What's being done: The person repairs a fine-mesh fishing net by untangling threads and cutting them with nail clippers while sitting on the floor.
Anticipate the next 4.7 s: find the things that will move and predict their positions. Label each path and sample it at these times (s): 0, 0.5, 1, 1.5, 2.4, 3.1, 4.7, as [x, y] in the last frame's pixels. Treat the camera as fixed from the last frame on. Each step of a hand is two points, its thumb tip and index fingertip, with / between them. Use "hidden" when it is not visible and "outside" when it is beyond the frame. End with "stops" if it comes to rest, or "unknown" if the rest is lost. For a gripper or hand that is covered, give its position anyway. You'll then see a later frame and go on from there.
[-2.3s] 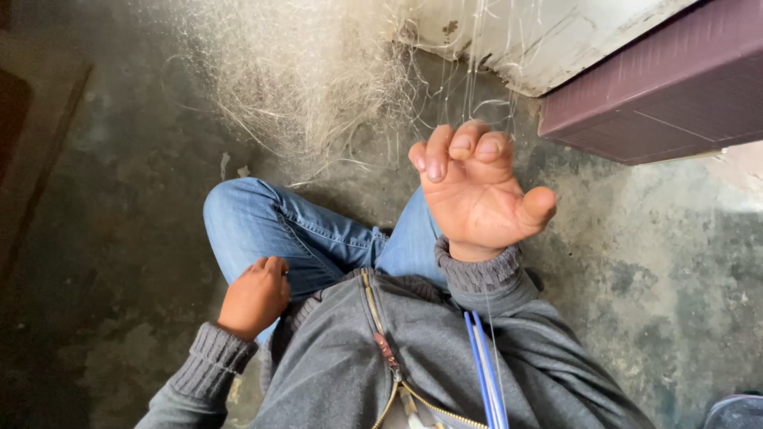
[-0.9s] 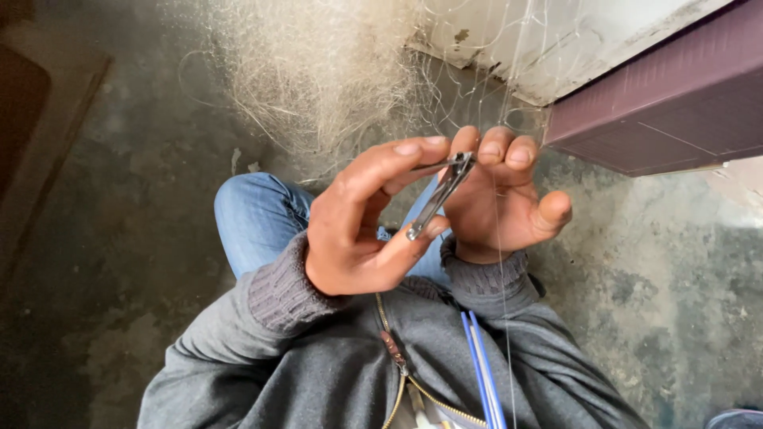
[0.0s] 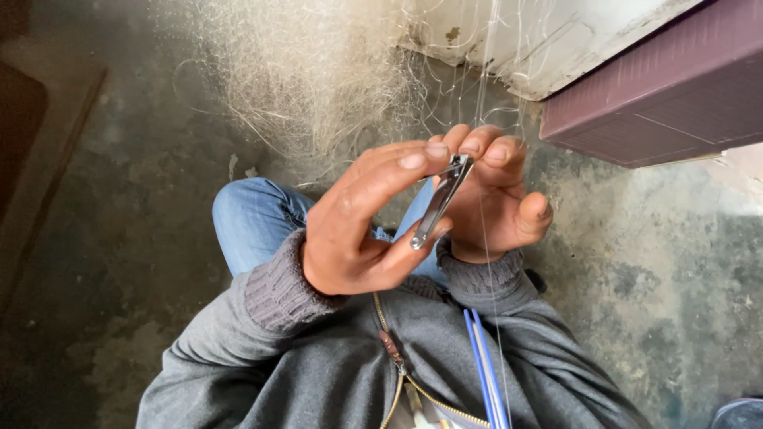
fine-mesh translucent fishing net: [310, 67] [313, 65] [314, 67] [309, 68] [296, 63] [294, 66] [309, 51]
left hand: [443, 220]/[420, 162] [444, 219]/[416, 156] [445, 208]/[438, 171] [435, 211]/[434, 192] [315, 306]/[315, 282] [297, 78]/[310, 83] [267, 77]/[260, 66]
right hand: [537, 201]/[495, 165] [538, 201]/[496, 167] [533, 205]/[491, 171] [528, 207]/[481, 171] [510, 141]/[471, 100] [507, 35]/[480, 17] outside

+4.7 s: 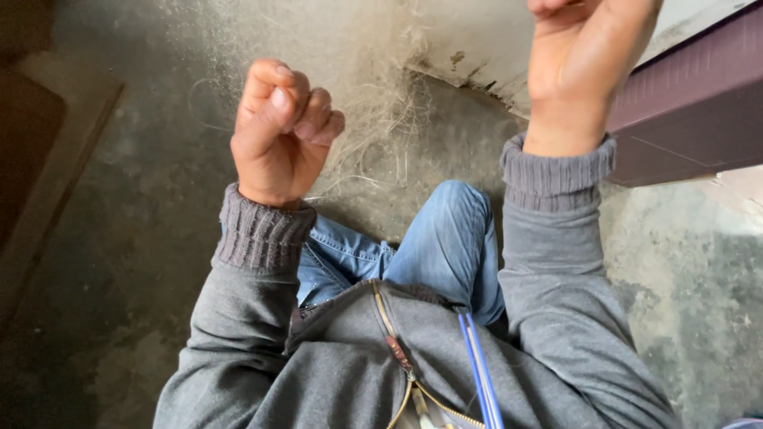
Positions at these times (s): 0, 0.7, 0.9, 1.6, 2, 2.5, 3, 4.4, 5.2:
left hand: [289, 98]/[283, 88] [279, 93]/[276, 88] [290, 95]/[285, 90] [324, 106]/[324, 96] [320, 105]/[319, 96] [312, 98]/[308, 93] [297, 100]/[290, 99] [275, 96]/[270, 95] [280, 94]/[272, 93]
right hand: outside [627, 7]/[611, 26] [645, 21]/[615, 33] [658, 19]/[651, 13] [633, 0]/[615, 51] outside/[575, 58] outside/[573, 42] [636, 6]/[624, 2] [591, 16]/[588, 23]

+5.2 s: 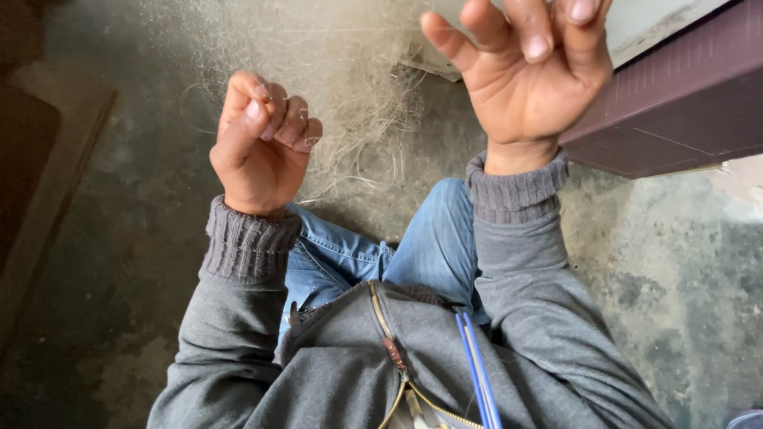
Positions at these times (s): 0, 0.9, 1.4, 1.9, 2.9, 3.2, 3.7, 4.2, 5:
metal nail clippers: hidden hidden hidden hidden hidden hidden [378, 307] [407, 321] [401, 103]
fine-mesh translucent fishing net: [322, 77] [338, 76] [343, 76] [341, 77] [323, 75] [321, 76] [313, 73] stops
left hand: [268, 106]/[260, 105] [272, 106]/[267, 106] [271, 107]/[266, 107] [266, 105]/[261, 104] [306, 293]/[303, 291] [352, 292]/[355, 294] [376, 323]/[383, 288] [399, 332]/[416, 315] [401, 129]/[357, 29]
right hand: [582, 17]/[578, 26] [567, 40]/[550, 66] [564, 61]/[565, 70] [577, 56]/[555, 79] [596, 65]/[527, 80] [591, 63]/[521, 76] [578, 64]/[511, 67] [564, 70]/[499, 70] [580, 91]/[514, 104]

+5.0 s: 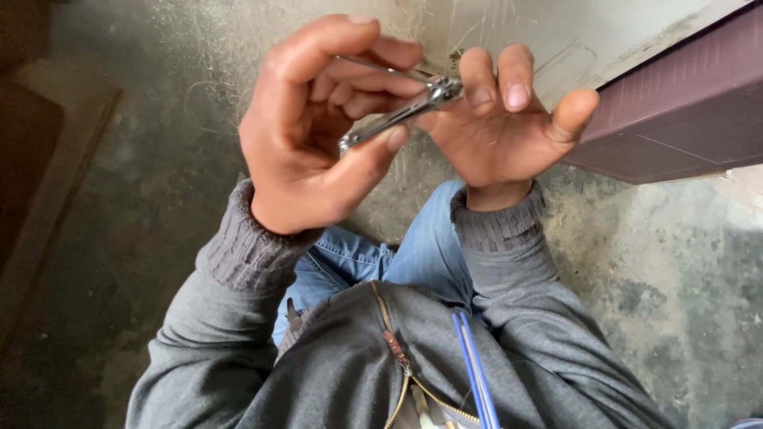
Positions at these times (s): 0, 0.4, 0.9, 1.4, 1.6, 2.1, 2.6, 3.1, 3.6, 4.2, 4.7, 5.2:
metal nail clippers: [403, 107] [423, 104] [429, 94] [437, 88] [439, 85] [446, 80] [445, 72] [444, 73] stops
fine-mesh translucent fishing net: [312, 74] [317, 68] [308, 69] [313, 66] [314, 65] [316, 64] [319, 64] [321, 65] stops
left hand: [402, 134]/[359, 32] [421, 120]/[397, 57] [427, 120]/[396, 36] [436, 110]/[416, 26] [437, 104]/[419, 23] [440, 94]/[429, 20] [436, 84]/[430, 17] [437, 86]/[431, 25] [436, 88]/[427, 36] stops
right hand: [585, 98]/[517, 110] [592, 120]/[524, 125] [602, 126]/[533, 131] [611, 131]/[544, 135] stops

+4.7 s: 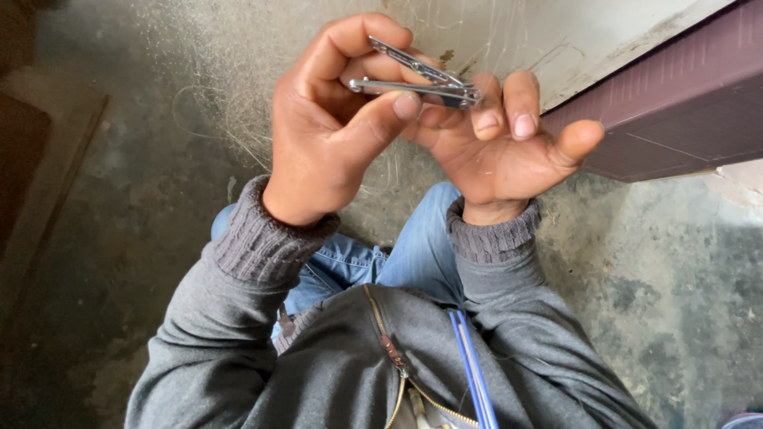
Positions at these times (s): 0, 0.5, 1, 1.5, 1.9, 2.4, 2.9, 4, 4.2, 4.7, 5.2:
metal nail clippers: [420, 83] [418, 81] [416, 83] [417, 83] [332, 69] [361, 153] [391, 130] [384, 132] [381, 141] [376, 162] [333, 180]
fine-mesh translucent fishing net: [303, 72] [306, 71] [308, 72] [308, 73] [320, 73] [304, 77] [302, 80] [294, 89] stops
left hand: [416, 99]/[402, 41] [412, 97]/[399, 44] [413, 97]/[397, 43] [415, 97]/[399, 53] [326, 95]/[292, 27] [401, 140]/[397, 134] [427, 102]/[437, 93] [418, 107]/[430, 103] [418, 113]/[430, 107] [409, 133]/[420, 131] [357, 214]/[357, 120]
right hand: [590, 133]/[524, 139] [591, 131]/[523, 139] [590, 131]/[523, 139] [588, 133]/[522, 138] [587, 131]/[522, 127] [556, 144]/[506, 119] [492, 138]/[498, 112] [472, 121]/[513, 91] [471, 118]/[513, 90] [473, 119]/[512, 84] [463, 133]/[492, 91]

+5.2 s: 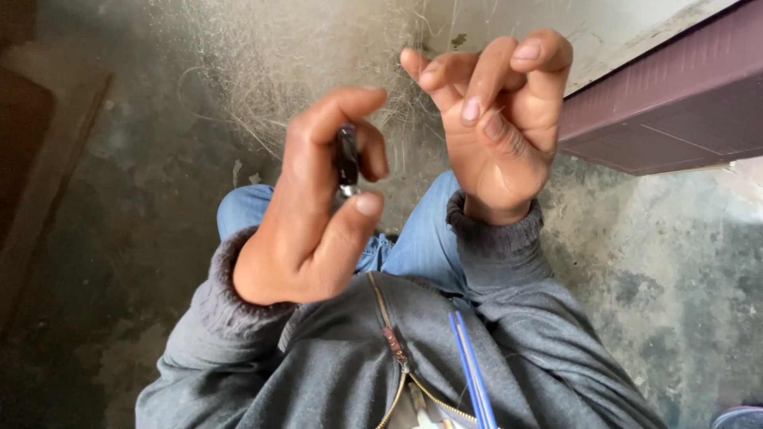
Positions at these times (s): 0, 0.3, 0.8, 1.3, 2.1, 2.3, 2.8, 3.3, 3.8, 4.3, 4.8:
metal nail clippers: [347, 161] [360, 196] [385, 165] [389, 160] [386, 153] [385, 152] [387, 157] [383, 173] [347, 171] [351, 167] [303, 104]
left hand: [372, 197]/[373, 97] [385, 208]/[379, 130] [396, 183]/[365, 106] [399, 181]/[378, 94] [396, 167]/[381, 102] [394, 164]/[380, 114] [400, 167]/[386, 137] [393, 181]/[375, 170] [347, 191]/[308, 130] [361, 188]/[346, 111] [278, 88]/[342, 41]
right hand: [483, 114]/[518, 68] [470, 122]/[506, 77] [451, 135]/[490, 90] [450, 137]/[488, 94] [446, 142]/[482, 100] [446, 142]/[481, 100] [447, 141]/[484, 97] [442, 142]/[477, 100] [472, 126]/[507, 78] [502, 112]/[532, 49] [517, 94]/[543, 44]

